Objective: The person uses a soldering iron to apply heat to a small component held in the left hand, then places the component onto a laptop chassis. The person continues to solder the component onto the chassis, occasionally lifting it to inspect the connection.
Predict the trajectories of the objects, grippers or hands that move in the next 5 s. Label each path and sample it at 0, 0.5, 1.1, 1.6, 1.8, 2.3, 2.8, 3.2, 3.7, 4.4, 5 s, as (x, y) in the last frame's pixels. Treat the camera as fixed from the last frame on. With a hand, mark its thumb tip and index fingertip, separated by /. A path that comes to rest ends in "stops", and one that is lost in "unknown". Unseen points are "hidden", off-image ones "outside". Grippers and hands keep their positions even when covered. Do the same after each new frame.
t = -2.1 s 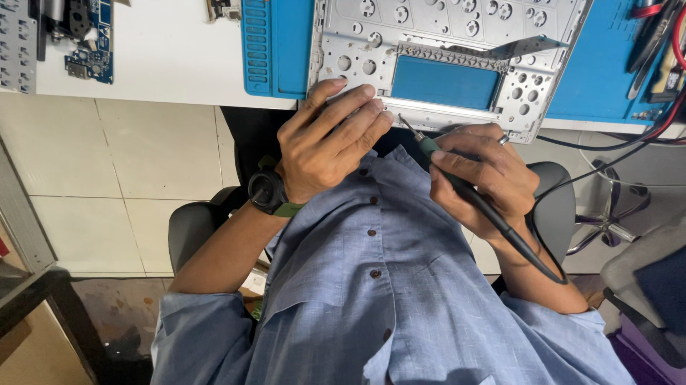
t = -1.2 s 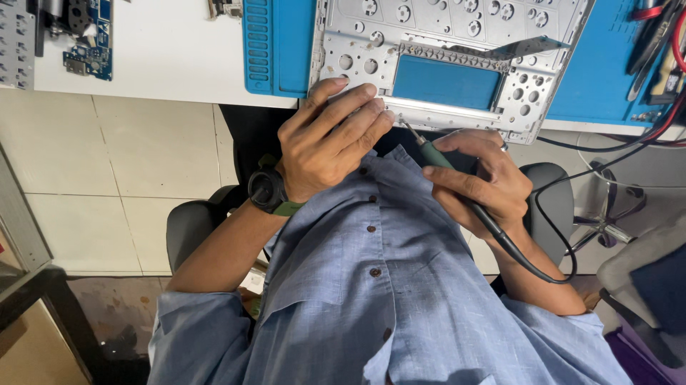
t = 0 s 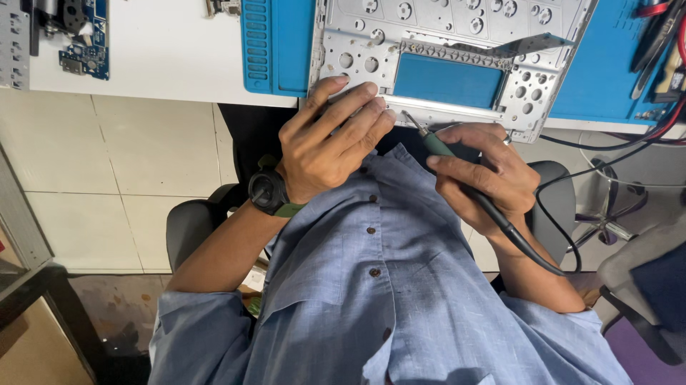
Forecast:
green-grip soldering iron: (467, 184) (467, 186) (470, 185) (667, 229) (659, 236) (576, 253) (568, 254) (563, 263) (539, 267) (531, 274) (524, 282)
small metal component with orange ribbon cable: (223, 6) (223, 6) (223, 6) (223, 6) outside (419, 146) (452, 179) (463, 179) (462, 185) (462, 190) (456, 191)
left hand: (392, 111)/(389, 112) (390, 111)/(390, 113) (390, 112)/(390, 114) (360, 101)/(356, 89) (265, 3)/outside (421, 151)/(412, 129) (453, 196)/(438, 183) (452, 191)/(451, 177) (450, 204)/(406, 195) (447, 211)/(405, 215) (442, 212)/(404, 232)
right hand: (439, 168)/(430, 162) (438, 168)/(430, 164) (438, 167)/(430, 164) (646, 203)/(665, 190) (646, 206)/(671, 194) (550, 241)/(554, 212) (534, 244)/(539, 220) (527, 244)/(539, 228) (504, 252)/(521, 232) (502, 253)/(519, 238) (486, 261)/(508, 248)

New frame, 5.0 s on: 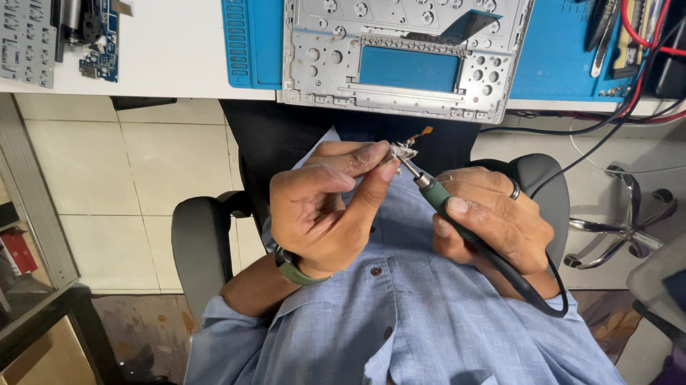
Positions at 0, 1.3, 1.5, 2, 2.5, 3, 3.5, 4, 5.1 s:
green-grip soldering iron: (472, 234) (469, 246) (468, 246) (462, 245) (457, 245) (456, 243) (458, 244) (513, 223) (444, 157)
small metal component with orange ribbon cable: (402, 152) (405, 156) (405, 155) (398, 156) (395, 156) (395, 156) (390, 155) (321, 75) hidden
left hand: (388, 170)/(345, 180) (390, 176)/(357, 194) (389, 177)/(355, 192) (387, 178)/(351, 197) (385, 180)/(350, 199) (383, 179)/(347, 199) (381, 176)/(345, 201) (300, 85)/(296, 87) (352, 92)/(353, 94)
right hand: (439, 219)/(453, 203) (437, 229)/(455, 217) (434, 227)/(454, 219) (429, 226)/(449, 216) (421, 225)/(438, 222) (421, 227)/(436, 222) (423, 227)/(439, 225) (492, 216)/(515, 204) (412, 138)/(425, 145)

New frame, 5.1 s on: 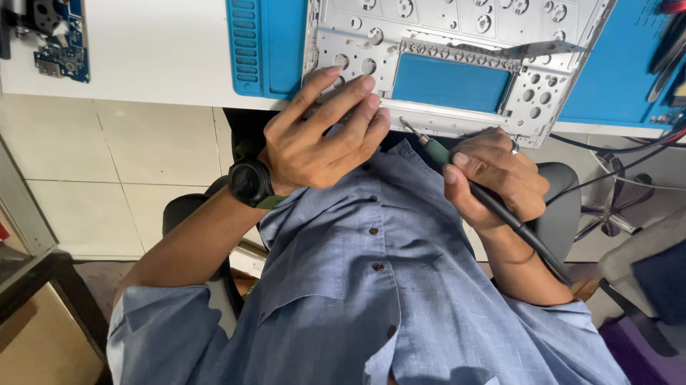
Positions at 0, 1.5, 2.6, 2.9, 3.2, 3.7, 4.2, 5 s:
right hand: (445, 165)/(459, 172) (460, 159)/(469, 164) stops

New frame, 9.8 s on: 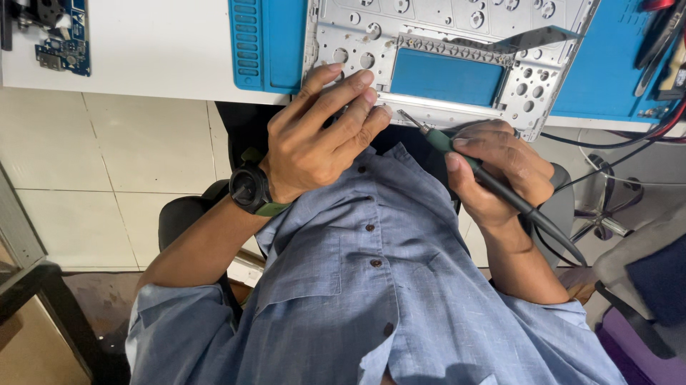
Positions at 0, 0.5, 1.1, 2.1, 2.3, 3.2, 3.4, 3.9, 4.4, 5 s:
green-grip soldering iron: (481, 175) (531, 185) (487, 193) (471, 188) (474, 188) (473, 189) (466, 191) (463, 193) (462, 192) (458, 190)
left hand: (389, 106)/(383, 108) (384, 102)/(403, 111) (387, 112)/(390, 114) (389, 111)/(388, 110) stops
right hand: (450, 154)/(460, 147) (512, 159)/(517, 154) (453, 159)/(455, 151) (437, 159)/(444, 152) (440, 158)/(447, 154) (438, 163)/(446, 157) (429, 162)/(435, 158) stops

